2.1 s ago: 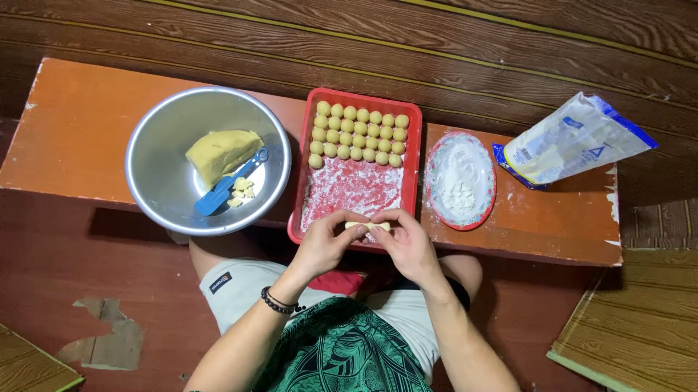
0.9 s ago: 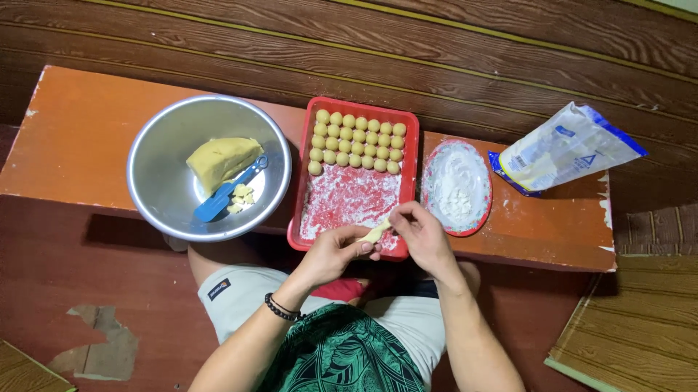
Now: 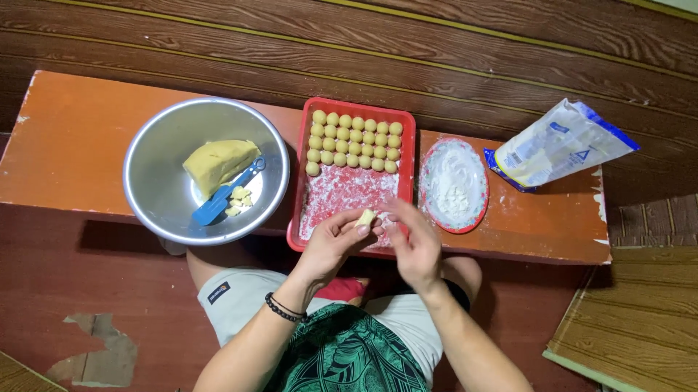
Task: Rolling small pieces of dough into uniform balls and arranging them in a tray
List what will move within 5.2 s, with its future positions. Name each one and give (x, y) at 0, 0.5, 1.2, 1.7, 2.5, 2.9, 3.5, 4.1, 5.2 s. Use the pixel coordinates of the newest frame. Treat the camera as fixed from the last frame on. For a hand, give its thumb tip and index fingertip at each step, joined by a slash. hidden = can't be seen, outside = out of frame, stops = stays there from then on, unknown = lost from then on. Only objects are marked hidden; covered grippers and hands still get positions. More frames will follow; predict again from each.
small piece of pale yellow dough: (365, 219) (370, 225) (373, 222) (376, 223) (366, 230) (370, 227) (372, 218) (361, 232) (365, 227)
left hand: (368, 226)/(368, 208) (375, 235)/(376, 226) (370, 239)/(372, 224) (366, 242)/(366, 229) (366, 237)/(362, 222) (370, 242)/(367, 227) (358, 233)/(361, 214) (371, 246)/(360, 221) (362, 228)/(361, 234)
right hand: (388, 222)/(384, 204) (374, 220)/(373, 212) (374, 219)/(373, 202) (385, 211)/(389, 195) (365, 237)/(365, 223) (380, 225)/(378, 218) (385, 214)/(385, 203) (373, 236)/(364, 222) (358, 239)/(357, 219)

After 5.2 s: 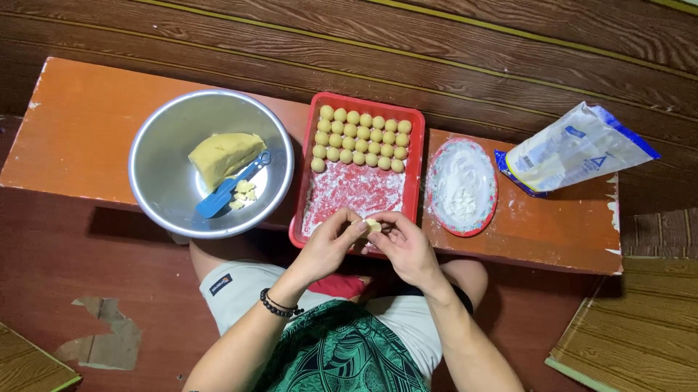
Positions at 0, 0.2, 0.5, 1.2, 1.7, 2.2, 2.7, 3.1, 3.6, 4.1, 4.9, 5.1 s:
left hand: (370, 226)/(369, 232) (369, 231)/(369, 231) (370, 237)/(369, 228) (365, 234)/(365, 224) (363, 228)/(369, 218) (374, 231)/(359, 210) (372, 238)/(370, 229) (367, 242)/(368, 229) (372, 237)/(373, 225) (368, 225)/(370, 229) (375, 237)/(375, 230) (377, 236)/(378, 225)
right hand: (366, 237)/(365, 217) (373, 234)/(371, 216) (371, 240)/(371, 225) (385, 234)/(384, 221) (395, 217)/(398, 206) (376, 239)/(373, 217) (375, 239)/(376, 218) (373, 236)/(376, 219) (370, 240)/(370, 222) (370, 236)/(373, 221) (380, 237)/(380, 223) (391, 225)/(392, 211)

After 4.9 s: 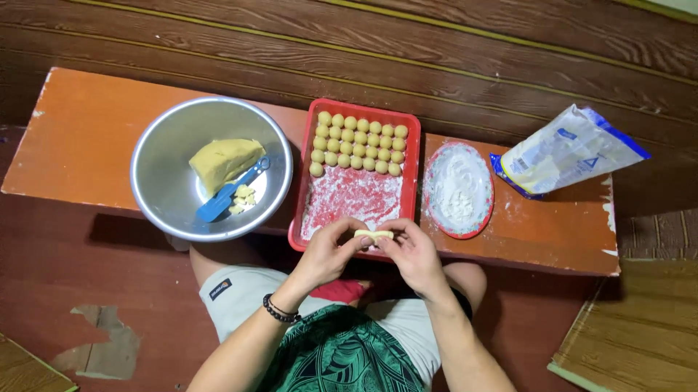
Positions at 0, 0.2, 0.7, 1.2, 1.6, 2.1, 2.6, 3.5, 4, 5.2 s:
small piece of pale yellow dough: (374, 235) (378, 230) (371, 230) (372, 209) (378, 219) (368, 230) (367, 233) (372, 229) (372, 222) (364, 233)
left hand: (370, 242)/(370, 234) (371, 240)/(372, 230) (358, 236)/(360, 225) (358, 224)/(352, 205) (371, 239)/(377, 224) (370, 235)/(368, 224) (367, 240)/(365, 226) (360, 239)/(363, 223) (353, 233)/(351, 217) (366, 240)/(366, 230)
right hand: (375, 242)/(375, 228) (386, 230)/(386, 216) (387, 231)/(384, 216) (389, 224)/(394, 210) (374, 232)/(383, 209) (378, 240)/(377, 224) (367, 247)/(366, 226) (385, 231)/(387, 217) (388, 228)/(391, 213) (369, 242)/(370, 228)

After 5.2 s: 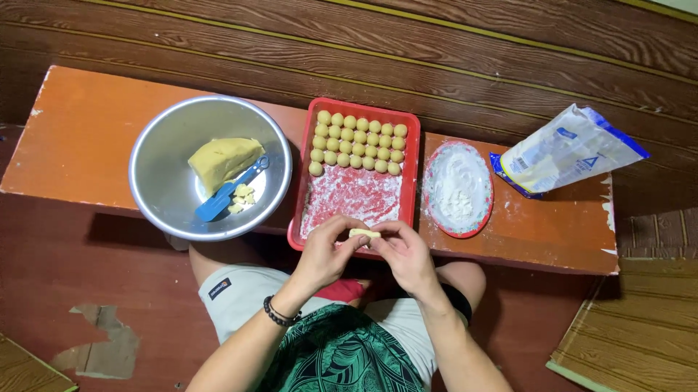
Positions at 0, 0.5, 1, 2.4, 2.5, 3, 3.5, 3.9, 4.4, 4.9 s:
left hand: (367, 240)/(367, 230) (359, 237)/(362, 221) (360, 234)/(358, 218) (367, 242)/(369, 228) (366, 246)/(369, 231) (358, 236)/(359, 222) (368, 238)/(358, 225) (368, 249)/(359, 220) (363, 247)/(363, 235) (369, 251)/(369, 236)
right hand: (370, 242)/(371, 227) (382, 235)/(382, 222) (391, 229)/(393, 217) (381, 246)/(379, 230) (390, 234)/(391, 215) (382, 234)/(388, 217) (367, 242)/(370, 226) (373, 246)/(378, 227) (369, 246)/(368, 232) (382, 241)/(381, 228)

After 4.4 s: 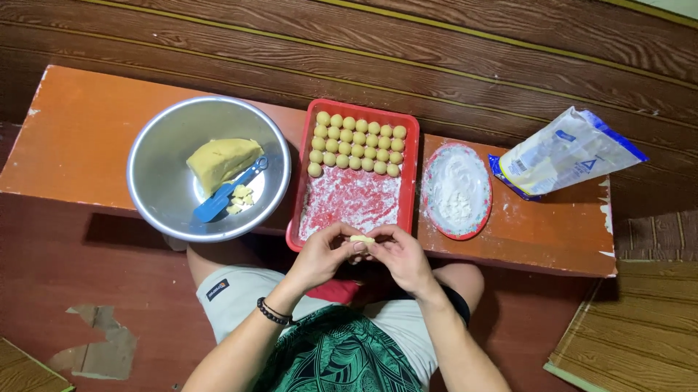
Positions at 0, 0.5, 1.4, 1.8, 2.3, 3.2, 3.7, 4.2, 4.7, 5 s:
small piece of pale yellow dough: (362, 241) (371, 242) (365, 230) (366, 243) (362, 238) (375, 257) (375, 247) (375, 226) (376, 228) (370, 235)
left hand: (362, 249)/(362, 237) (368, 253)/(368, 238) (369, 243)/(358, 223) (372, 250)/(366, 237) (365, 245)/(360, 233) (365, 260)/(367, 248) (365, 251)/(362, 238) (362, 233)/(360, 223) (364, 236)/(364, 218) (371, 239)/(372, 228)
right hand: (368, 248)/(367, 234) (381, 243)/(380, 229) (372, 246)/(372, 225) (362, 250)/(366, 231) (372, 241)/(363, 230) (385, 267)/(381, 250) (385, 249)/(383, 235) (387, 231)/(392, 219) (381, 234)/(385, 219) (372, 243)/(373, 229)

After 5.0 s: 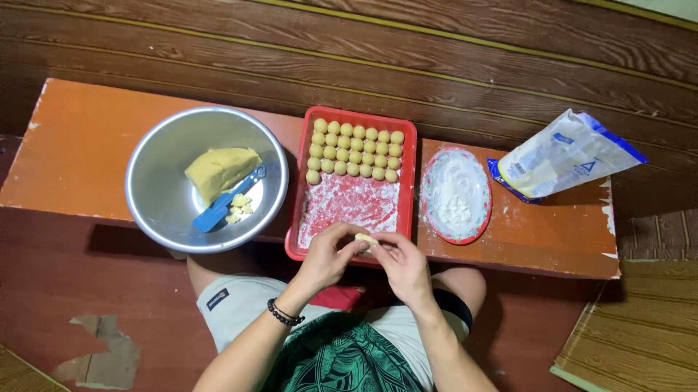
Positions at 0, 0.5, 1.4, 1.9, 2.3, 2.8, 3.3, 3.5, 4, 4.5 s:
small piece of pale yellow dough: (366, 241) (373, 244) (380, 223) (369, 236) (364, 238) (376, 218) (365, 233) (369, 238) (379, 245) (373, 235)
left hand: (367, 245)/(368, 234) (363, 246)/(365, 233) (373, 247)/(380, 230) (368, 246)/(369, 230) (352, 235)/(352, 219) (360, 252)/(375, 225) (369, 241)/(369, 225) (368, 245)/(367, 237) (374, 258)/(372, 248) (365, 253)/(366, 234)
right hand: (369, 249)/(370, 234) (387, 250)/(385, 236) (383, 233)/(388, 217) (380, 241)/(379, 227) (376, 248)/(375, 233) (373, 242)/(382, 218) (370, 249)/(374, 226) (371, 249)/(371, 230) (390, 246)/(388, 231) (383, 236)/(389, 225)

